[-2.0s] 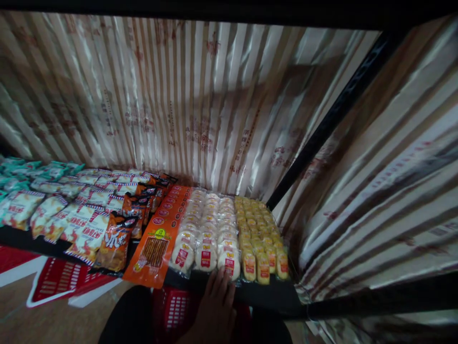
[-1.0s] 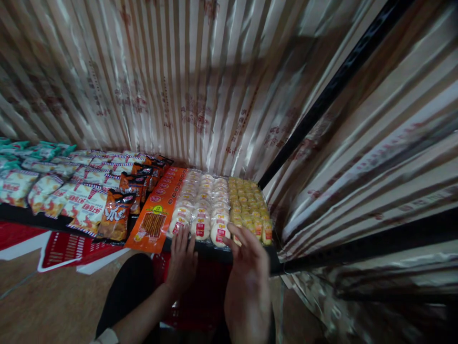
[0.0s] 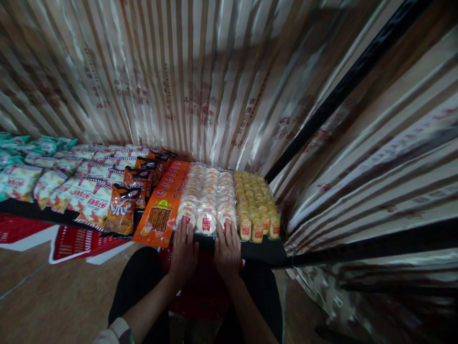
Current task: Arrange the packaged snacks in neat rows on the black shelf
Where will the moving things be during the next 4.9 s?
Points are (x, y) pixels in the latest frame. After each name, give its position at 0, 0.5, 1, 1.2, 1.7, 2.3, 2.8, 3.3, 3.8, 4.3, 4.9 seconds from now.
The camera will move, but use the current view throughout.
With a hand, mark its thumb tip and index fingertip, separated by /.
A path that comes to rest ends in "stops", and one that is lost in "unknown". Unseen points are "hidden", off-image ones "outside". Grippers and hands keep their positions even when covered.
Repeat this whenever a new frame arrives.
left hand: (194, 242)/(193, 225) (196, 238)/(190, 221) (198, 242)/(197, 224) (206, 252)/(211, 236) (213, 251)/(221, 239) (226, 246)/(233, 232) (257, 243)/(263, 229) (251, 237)/(258, 224) (267, 216)/(266, 206) (268, 218)/(267, 210) (270, 215)/(267, 205)
right hand: (219, 239)/(220, 224) (219, 239)/(219, 223) (220, 239)/(221, 223) (220, 242)/(224, 225) (223, 246)/(228, 230) (247, 245)/(258, 232) (264, 241)/(274, 229) (264, 240)/(275, 229) (263, 229)/(279, 225) (260, 229)/(277, 223) (266, 226)/(282, 222)

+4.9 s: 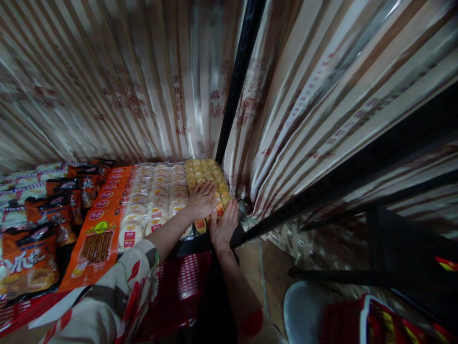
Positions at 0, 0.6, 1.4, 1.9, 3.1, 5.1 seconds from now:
left hand: (219, 197)/(217, 187) (225, 189)/(223, 180) (215, 186)/(211, 179) (222, 185)/(219, 177) (212, 182)/(208, 173) unknown

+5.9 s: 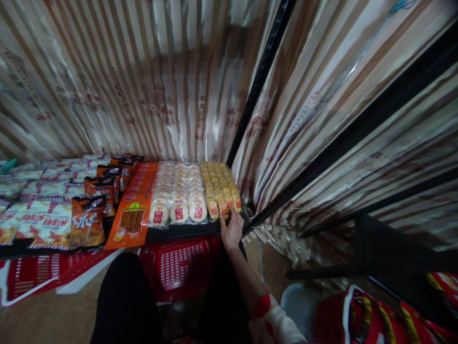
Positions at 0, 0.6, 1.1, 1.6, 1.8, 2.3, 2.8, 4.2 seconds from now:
right hand: (225, 215)/(230, 208) (239, 210)/(243, 201) (237, 209)/(240, 201) (236, 209)/(240, 201) (235, 211)/(241, 202) (225, 216)/(227, 206) (229, 209)/(240, 202) (231, 207)/(239, 200)

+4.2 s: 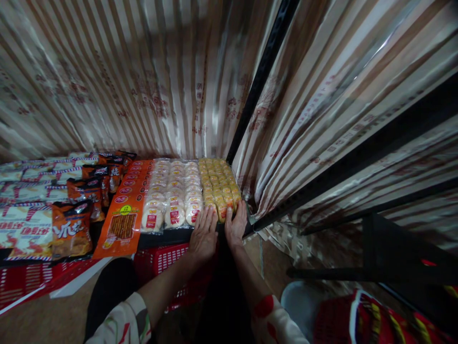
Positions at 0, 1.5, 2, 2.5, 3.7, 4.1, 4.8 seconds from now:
left hand: (213, 232)/(217, 214) (209, 236)/(209, 220) (215, 221)/(214, 204) (221, 208)/(215, 191) (230, 222)/(232, 206) (215, 247)/(222, 232) (219, 244)/(227, 231)
right hand: (231, 210)/(240, 201) (226, 206)/(238, 198) (228, 206)/(238, 198) (229, 206)/(239, 199) (232, 209)/(240, 200) (240, 209)/(242, 197) (235, 205)/(227, 193)

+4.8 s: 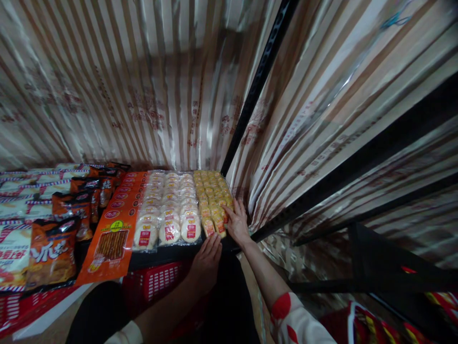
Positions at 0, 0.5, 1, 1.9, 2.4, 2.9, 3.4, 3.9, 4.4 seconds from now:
left hand: (215, 260)/(223, 246) (218, 259)/(223, 245) (216, 261)/(225, 245) (207, 265)/(211, 249) (205, 257)/(212, 240) (207, 254)/(214, 236) (202, 253)/(212, 236) (205, 254)/(215, 237) (214, 254)/(222, 236)
right hand: (230, 217)/(223, 206) (221, 204)/(220, 198) (234, 212)/(240, 201) (222, 236)/(221, 227) (220, 234)/(225, 227) (220, 232)/(224, 225) (223, 232)/(226, 226) (228, 234)/(225, 231) (234, 228)/(236, 218)

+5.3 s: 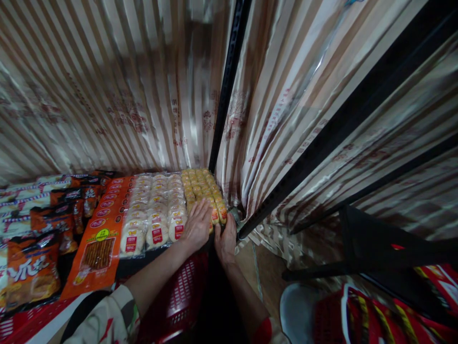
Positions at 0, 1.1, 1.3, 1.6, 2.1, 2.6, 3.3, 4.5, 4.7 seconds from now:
left hand: (207, 221)/(213, 209) (218, 205)/(223, 201) (219, 205)/(222, 201) (219, 206)/(223, 201) (220, 201)/(221, 196) (221, 200)/(221, 194) (224, 224)/(228, 211) (195, 253)/(199, 236) (195, 253)/(199, 235)
right hand: (220, 225)/(227, 213) (201, 222)/(225, 211) (201, 222)/(224, 210) (201, 222)/(224, 211) (202, 222)/(224, 211) (202, 221)/(224, 210) (216, 225)/(224, 212) (210, 239)/(205, 227) (211, 239)/(206, 228)

